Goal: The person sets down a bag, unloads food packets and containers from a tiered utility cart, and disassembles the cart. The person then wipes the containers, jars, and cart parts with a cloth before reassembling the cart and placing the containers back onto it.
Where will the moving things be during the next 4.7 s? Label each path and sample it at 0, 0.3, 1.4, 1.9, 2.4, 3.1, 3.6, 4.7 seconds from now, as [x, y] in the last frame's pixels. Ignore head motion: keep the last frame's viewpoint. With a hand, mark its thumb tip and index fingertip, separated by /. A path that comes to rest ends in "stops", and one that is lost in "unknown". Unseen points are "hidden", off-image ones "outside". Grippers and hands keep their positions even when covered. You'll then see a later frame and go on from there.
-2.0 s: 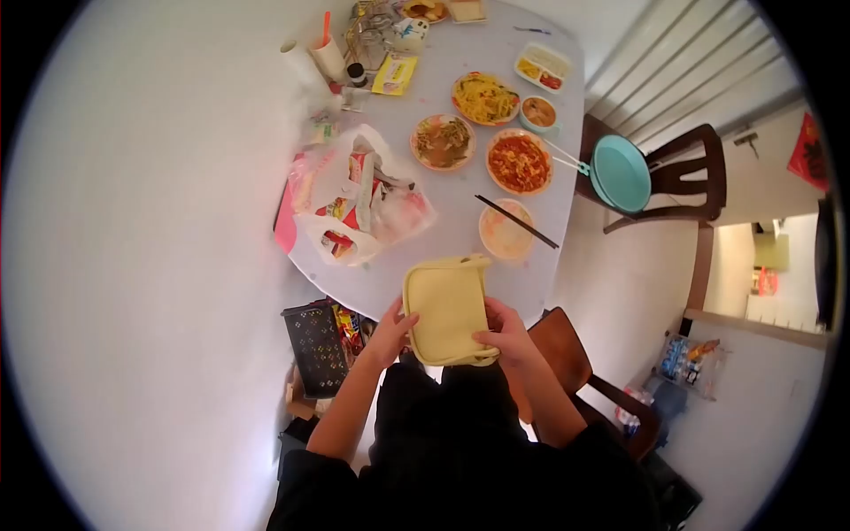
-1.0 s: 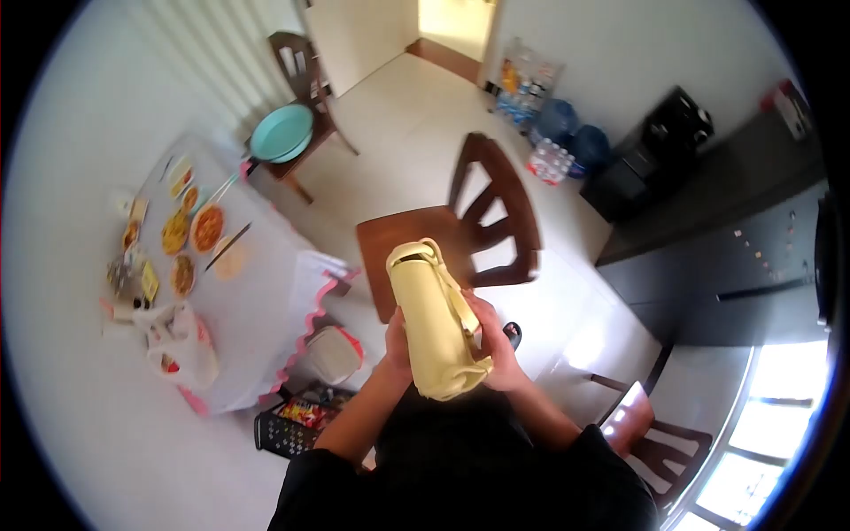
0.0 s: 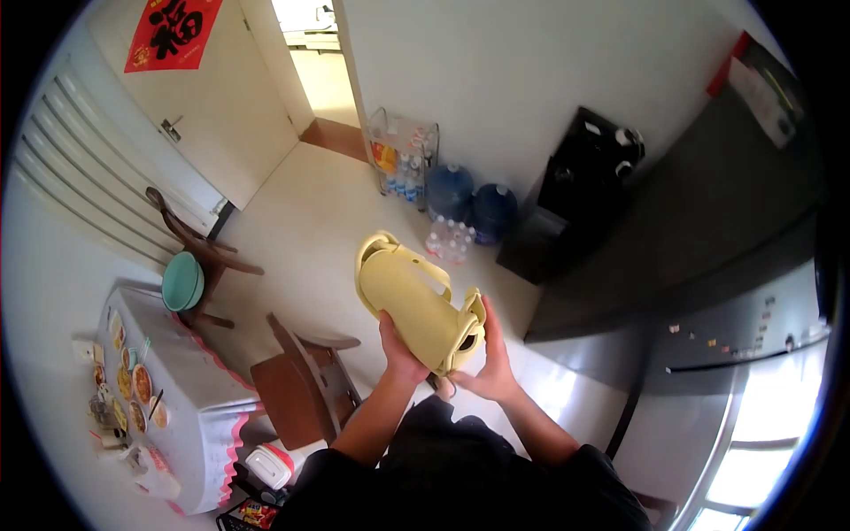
pale yellow handbag: [418, 304] [381, 207] [275, 52] [288, 19] [306, 3] outside outside outside
left hand: [375, 311]/[417, 288] [350, 228]/[389, 209] [268, 68]/[263, 65] [283, 29]/[277, 29] [302, 8]/[295, 8] outside outside outside
right hand: [450, 375]/[485, 297] [407, 266]/[439, 192] [297, 43]/[298, 46] [299, 18]/[298, 22] [313, 5]/[315, 8] outside outside outside

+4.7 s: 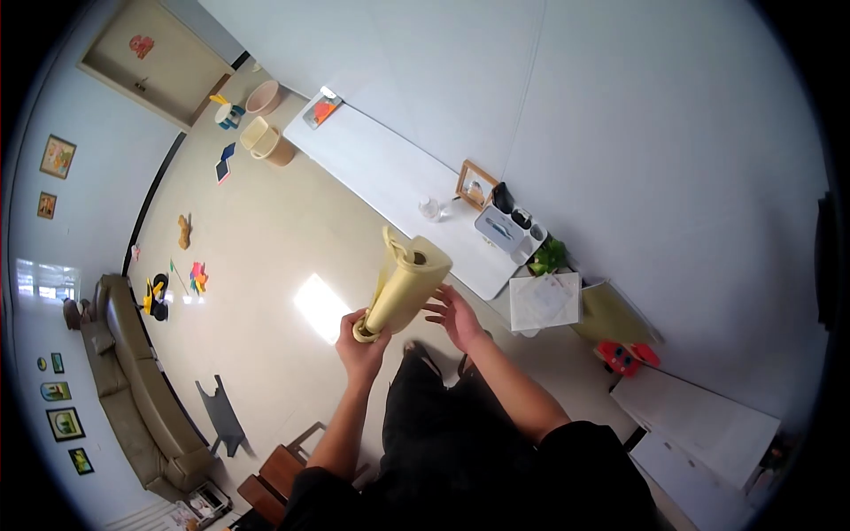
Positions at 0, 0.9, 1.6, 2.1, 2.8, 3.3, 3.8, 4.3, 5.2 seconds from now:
pale yellow handbag: [405, 285] [409, 164] [428, 161] [428, 169] [436, 186] [436, 186] hidden hidden hidden
clear plastic cup: [432, 210] [434, 207] [473, 202] [476, 202] [476, 202] [476, 202] hidden hidden hidden
left hand: [386, 325]/[366, 314] [402, 182]/[389, 180] [454, 166]/[441, 175] [452, 166]/[445, 177] [472, 339]/[470, 339] [549, 409]/[548, 400] [595, 428]/[588, 424] outside outside
right hand: [450, 286]/[432, 283] [427, 210]/[434, 203] [467, 199]/[475, 193] [463, 221]/[482, 210] [484, 389]/[484, 393] [514, 472]/[513, 472] [529, 503]/[532, 500] outside outside

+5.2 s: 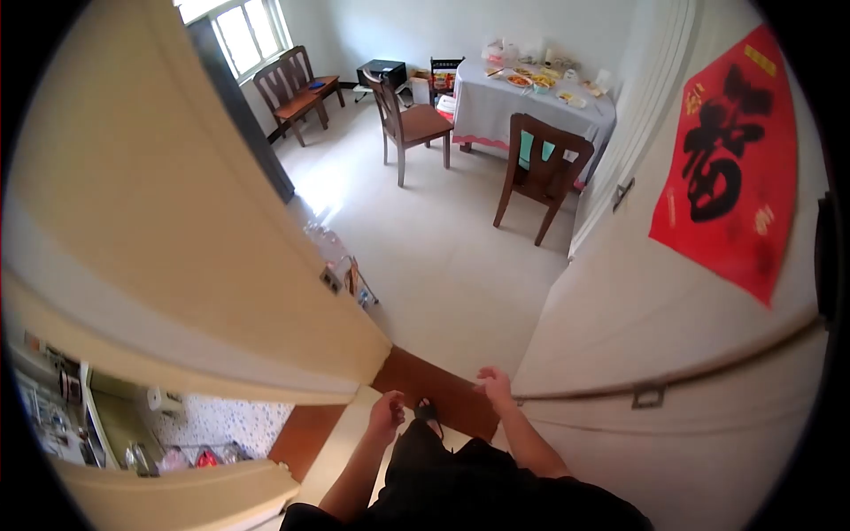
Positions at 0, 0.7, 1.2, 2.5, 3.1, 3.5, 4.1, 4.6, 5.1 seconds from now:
left hand: [394, 392]/[400, 395] [400, 209]/[404, 212] [356, 160]/[360, 161] [332, 77]/[333, 79] [370, 55]/[373, 58] [395, 50]/[396, 54] [434, 59]/[435, 62] [428, 65]/[430, 68] [418, 72]/[421, 75]
right hand: [487, 376]/[478, 370] [495, 237]/[490, 236] [424, 146]/[422, 148] [373, 72]/[373, 74] [377, 71]/[377, 74] [405, 63]/[407, 65] [436, 64]/[438, 73] [433, 72]/[436, 75] [428, 71]/[432, 74]

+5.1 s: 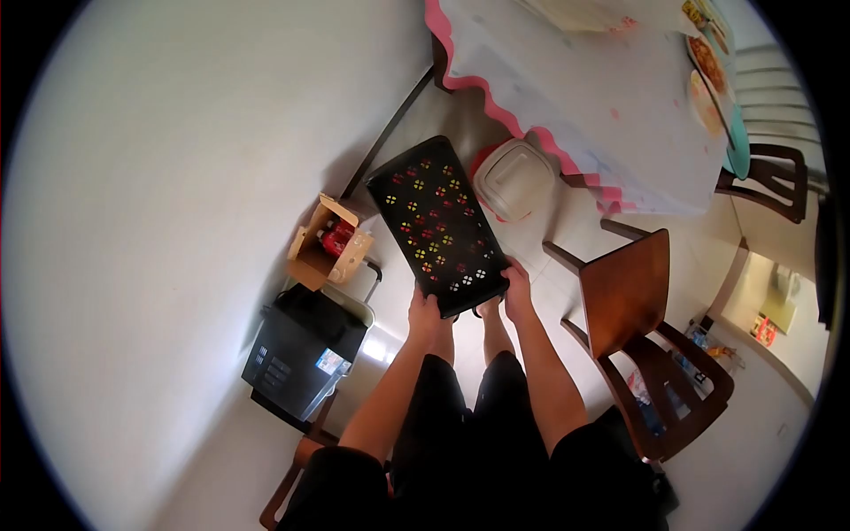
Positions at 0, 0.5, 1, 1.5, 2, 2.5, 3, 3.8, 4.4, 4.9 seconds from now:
black tiered utility cart: [437, 226] [419, 226] [420, 224] [420, 224] [420, 224] [424, 225] [431, 222] stops
red instant noodle multipack: hidden hidden hidden hidden hidden hidden [473, 279] [668, 113] [657, 101] [657, 101]
left hand: [431, 296]/[426, 278] [359, 262]/[361, 258] [324, 267]/[335, 259] [362, 202]/[380, 227] [376, 207]/[400, 228] [329, 252]/[349, 250] [416, 324]/[425, 318] [656, 96]/[644, 90] [513, 121]/[504, 112] [377, 184]/[374, 175]
right hand: [504, 271]/[496, 253] [423, 301]/[430, 284] [439, 288]/[440, 271] [411, 247]/[414, 236] [408, 261]/[417, 246] [421, 267]/[436, 244] [476, 290]/[497, 255] [677, 138]/[688, 117] [631, 185]/[641, 166] [448, 223]/[471, 206]

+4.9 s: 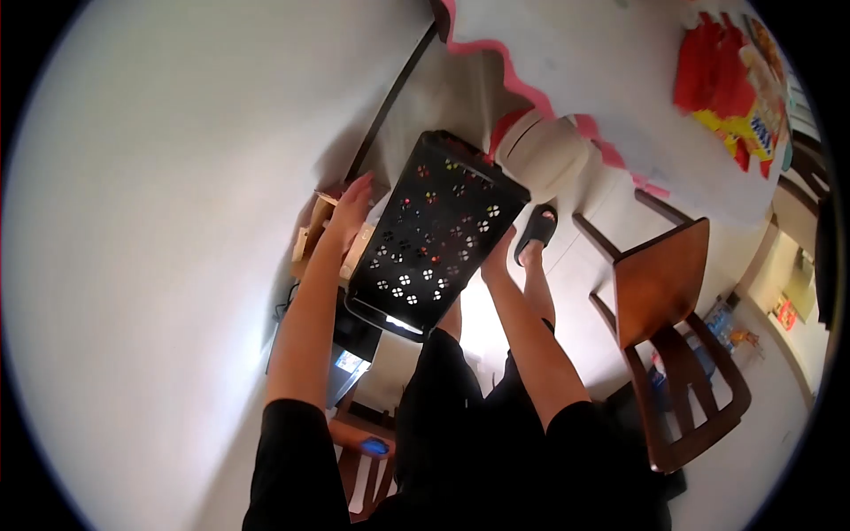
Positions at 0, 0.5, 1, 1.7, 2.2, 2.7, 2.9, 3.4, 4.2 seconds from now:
red instant noodle multipack: hidden hidden hidden hidden [379, 178] [318, 206] [315, 234] [647, 92] [621, 39]
red instant noodle multipack: hidden hidden hidden [488, 276] [505, 278] [577, 315] [625, 334] [782, 249] [773, 169]
left hand: [372, 187]/[369, 173] [422, 175]/[418, 147] [426, 174]/[418, 147] [419, 181]/[411, 156] [381, 197]/[360, 160] [296, 244]/[259, 204] [280, 284]/[254, 226] [634, 110]/[582, 30] [593, 27]/outside
right hand: [462, 224]/[489, 199] [473, 217]/[481, 204] [490, 220]/[494, 210] [466, 276]/[491, 256] [492, 292]/[510, 265] [580, 353]/[597, 323] [634, 387]/[643, 342] [786, 289]/[801, 274] [761, 177]/[794, 167]

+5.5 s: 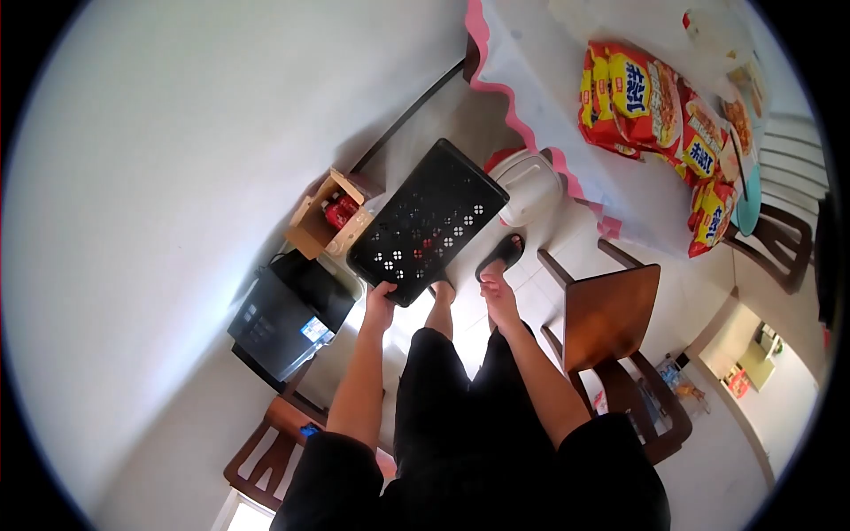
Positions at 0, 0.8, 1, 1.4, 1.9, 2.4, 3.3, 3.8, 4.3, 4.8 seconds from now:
black tiered utility cart: [426, 222] [428, 248] [431, 277] [557, 381] [687, 395] [685, 419] stops
bunch of small snack packets: hidden hidden hidden hidden hidden hidden [671, 356] [671, 356] [662, 355] [654, 398]
left hand: [391, 284]/[387, 263] [365, 324]/[367, 287] [355, 371]/[360, 320] [472, 500]/[476, 415] [732, 411]/[716, 388] [747, 424]/[732, 406] [631, 347]/[625, 343] [643, 363]/[640, 360] [643, 361]/[639, 361] [654, 397]/[659, 369]
right hand: [482, 284]/[481, 276] [503, 267]/[525, 248] [509, 274]/[522, 254] [595, 406]/[612, 390] [653, 432]/[648, 429] [635, 440]/[627, 435] [654, 370]/[677, 363] [657, 369]/[677, 370] [652, 370]/[667, 368] [651, 391]/[652, 387]

